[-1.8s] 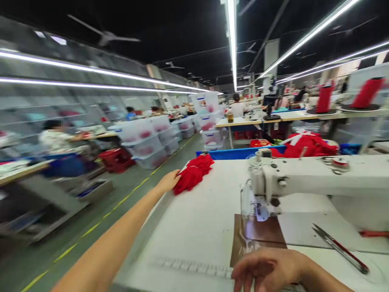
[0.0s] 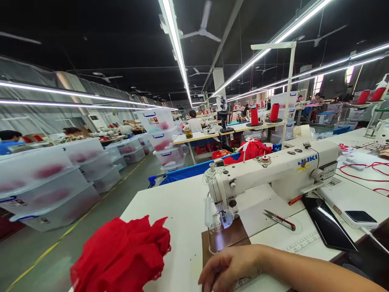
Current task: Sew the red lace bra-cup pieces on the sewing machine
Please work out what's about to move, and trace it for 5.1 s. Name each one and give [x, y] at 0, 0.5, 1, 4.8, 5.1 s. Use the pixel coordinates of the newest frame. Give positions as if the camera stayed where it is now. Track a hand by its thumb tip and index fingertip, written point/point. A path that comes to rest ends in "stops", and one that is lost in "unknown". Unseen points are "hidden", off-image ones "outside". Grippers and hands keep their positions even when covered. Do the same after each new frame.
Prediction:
stack of red fabric pieces: hidden [153, 291] [149, 267] outside outside
right hand: outside [173, 264]/[169, 262] [173, 289]/[173, 268] unknown

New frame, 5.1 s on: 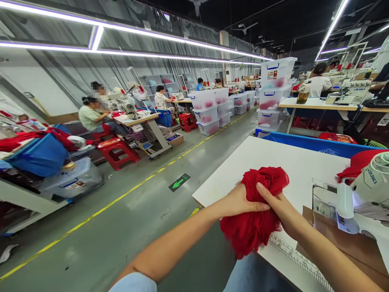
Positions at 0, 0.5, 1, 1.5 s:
stack of red fabric pieces: [254, 209] [250, 190] [255, 182] [255, 182]
left hand: [273, 208]/[272, 187] [243, 176]/[241, 175] [243, 153]/[245, 152] [271, 218]/[279, 217]
right hand: [257, 181]/[253, 179] [278, 182]/[277, 182] [277, 198]/[280, 180] [266, 225]/[261, 198]

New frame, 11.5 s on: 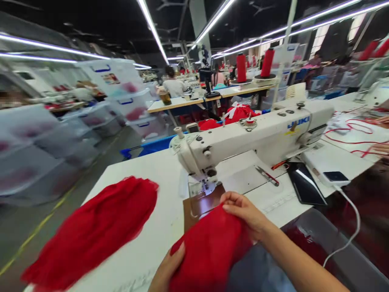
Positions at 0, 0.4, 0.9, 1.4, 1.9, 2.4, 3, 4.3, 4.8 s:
red lace bra-cup piece: [210, 251] [208, 246] [205, 247] [201, 252] [198, 253] [180, 266] [198, 260] [196, 242] [195, 238]
right hand: [223, 212]/[222, 207] [222, 205]/[226, 198] [225, 209]/[222, 205] [208, 219]/[213, 222] [212, 222]/[217, 226] [222, 229]/[222, 237] outside [221, 209]/[213, 199] [222, 243]/[212, 236]

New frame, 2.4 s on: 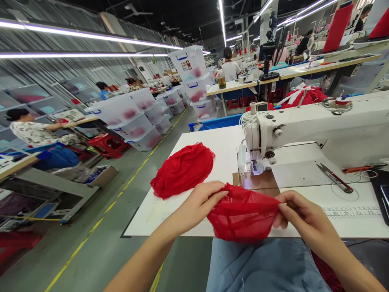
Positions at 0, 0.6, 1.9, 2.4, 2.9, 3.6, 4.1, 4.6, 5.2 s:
red lace bra-cup piece: [244, 213] [249, 219] [244, 206] [244, 203] [239, 203] [236, 198] [242, 198] [243, 192] [241, 189]
left hand: [231, 195]/[232, 208] [218, 202]/[228, 206] [222, 187]/[223, 175] [242, 186]/[245, 176] [242, 184]/[246, 179] [243, 188]/[245, 179] [246, 185]/[251, 177] [247, 177]/[255, 170] [241, 178]/[252, 170]
right hand: [281, 204]/[279, 210] [274, 254]/[263, 254] [272, 189]/[265, 179] [271, 217]/[261, 208] [265, 218]/[256, 215] [262, 225]/[259, 226] [265, 188]/[260, 191] [263, 182]/[256, 182] [262, 183]/[255, 184]

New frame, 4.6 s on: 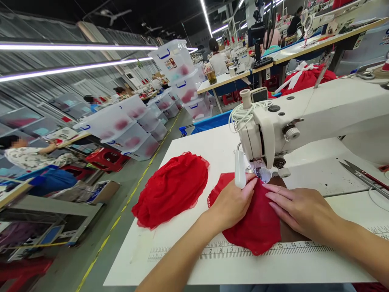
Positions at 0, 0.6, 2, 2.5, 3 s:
red lace bra-cup piece: [249, 213] [245, 209] [244, 204] [244, 205] [244, 201]
left hand: [252, 191]/[261, 180] [244, 192]/[257, 180] [240, 187]/[257, 180] stops

